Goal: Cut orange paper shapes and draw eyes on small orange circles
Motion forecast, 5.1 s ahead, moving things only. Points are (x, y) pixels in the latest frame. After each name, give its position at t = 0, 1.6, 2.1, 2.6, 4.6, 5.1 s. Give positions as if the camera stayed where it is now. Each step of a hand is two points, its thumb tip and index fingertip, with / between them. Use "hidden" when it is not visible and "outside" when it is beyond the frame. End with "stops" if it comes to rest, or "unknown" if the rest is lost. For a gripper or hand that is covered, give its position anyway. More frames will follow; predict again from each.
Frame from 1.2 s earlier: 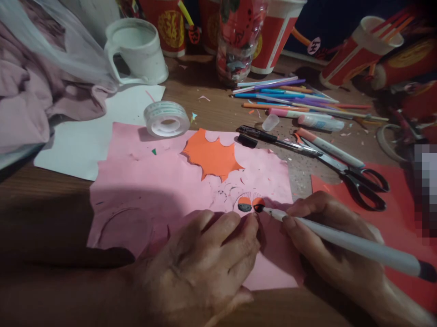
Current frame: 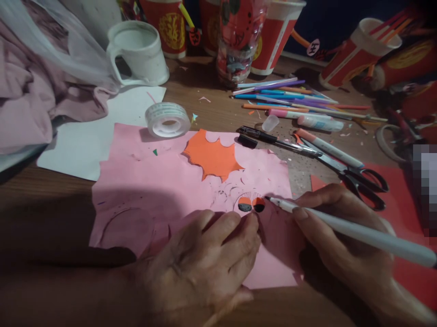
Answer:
white marker with black tip: (351, 231) hidden hidden hidden (347, 211) (345, 221)
left hand: (258, 288)/(257, 237) (251, 267)/(261, 236) (250, 269)/(260, 237) (263, 282)/(263, 248) unknown

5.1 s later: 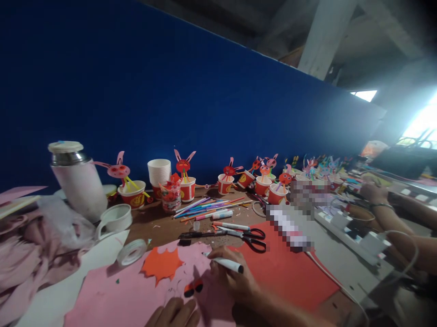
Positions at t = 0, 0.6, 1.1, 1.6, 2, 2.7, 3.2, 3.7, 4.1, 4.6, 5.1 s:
white marker with black tip: (224, 263) (227, 255) (226, 266) (224, 268) (221, 268) (222, 267) (223, 266) (227, 267) (227, 265) (224, 263) (223, 273)
right hand: (214, 263)/(207, 263) (217, 255)/(214, 257) (210, 271)/(213, 278) (208, 276)/(209, 280) (206, 275)/(207, 277) (207, 274)/(208, 277) (208, 272)/(210, 276) (209, 274)/(213, 278) (211, 270)/(215, 278) (211, 267)/(211, 267) (207, 277)/(208, 282)

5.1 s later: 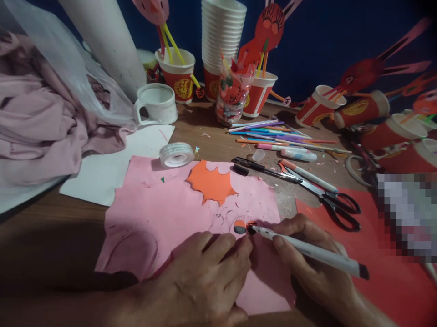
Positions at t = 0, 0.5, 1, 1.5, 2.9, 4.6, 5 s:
white marker with black tip: (310, 251) (307, 250) (310, 250) (314, 248) (316, 240) hidden (300, 242)
right hand: (273, 234)/(275, 242) (271, 234)/(274, 241) (274, 233)/(275, 242) (277, 232)/(281, 244) (295, 226)/(283, 220) unknown

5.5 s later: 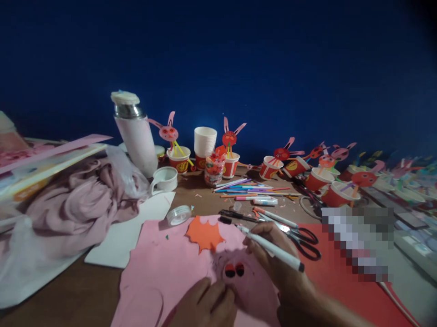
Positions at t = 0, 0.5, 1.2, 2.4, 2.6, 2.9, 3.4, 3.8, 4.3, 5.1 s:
white marker with black tip: (271, 248) (268, 250) (266, 260) (265, 268) (266, 267) (266, 265) (268, 264) (268, 264) (268, 266) (264, 269)
left hand: (232, 314)/(233, 301) outside/(237, 303) outside/(240, 302) outside/(241, 305) outside/(241, 304) outside/(241, 302) outside/(241, 301) outside/(241, 303) outside/(240, 306) outside/(240, 307)
right hand: (250, 241)/(254, 239) (253, 245)/(253, 250) (247, 256)/(253, 267) (243, 264)/(250, 272) (244, 263)/(251, 272) (244, 260)/(251, 269) (247, 261)/(254, 269) (247, 260)/(253, 268) (245, 261)/(251, 269) (241, 266)/(246, 273)

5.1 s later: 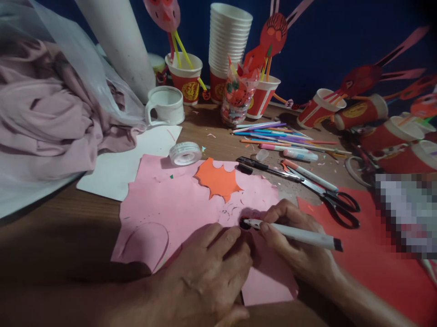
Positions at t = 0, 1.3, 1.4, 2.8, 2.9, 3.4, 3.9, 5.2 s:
white marker with black tip: (294, 233) (302, 230) (302, 230) (328, 197) (327, 196) (330, 201) (328, 206) (333, 174)
left hand: (257, 310)/(253, 257) (258, 310)/(255, 253) (258, 309)/(255, 253) (251, 300)/(262, 255) (245, 285)/(260, 253) (250, 288)/(250, 246) (248, 292)/(246, 246) (223, 197)/(225, 179)
right hand: (261, 222)/(266, 230) (269, 219)/(277, 230) (270, 219)/(278, 230) (304, 187)/(302, 181) (302, 187)/(300, 182) (307, 189)/(299, 186) (303, 195)/(298, 189) (326, 185)/(324, 158)

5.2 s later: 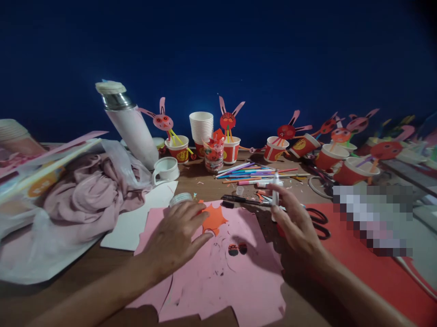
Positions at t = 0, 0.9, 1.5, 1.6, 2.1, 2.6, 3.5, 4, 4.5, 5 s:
white marker with black tip: (275, 197) (261, 210) (263, 213) (263, 209) (262, 217) (263, 216) (261, 223) (258, 229) (264, 220) (269, 214)
black marker cap: (228, 204) (228, 204) (231, 203) (232, 203) (234, 206) (232, 205) (236, 213) (239, 220) (240, 224) (249, 207)
left hand: (211, 231)/(210, 216) (210, 223)/(213, 222) (229, 205)/(233, 206) (228, 205)/(232, 205) (230, 206)/(234, 205) (228, 205)/(233, 204) (234, 212)/(239, 213) (237, 221)/(242, 224) (245, 226)/(242, 228) (221, 200)/(221, 207)
right hand: (272, 206)/(269, 187) (261, 209)/(254, 203) (262, 212)/(255, 209) (265, 210)/(256, 210) (262, 218)/(261, 221) (261, 217)/(265, 225) (259, 220)/(258, 229) (256, 224)/(257, 242) unknown

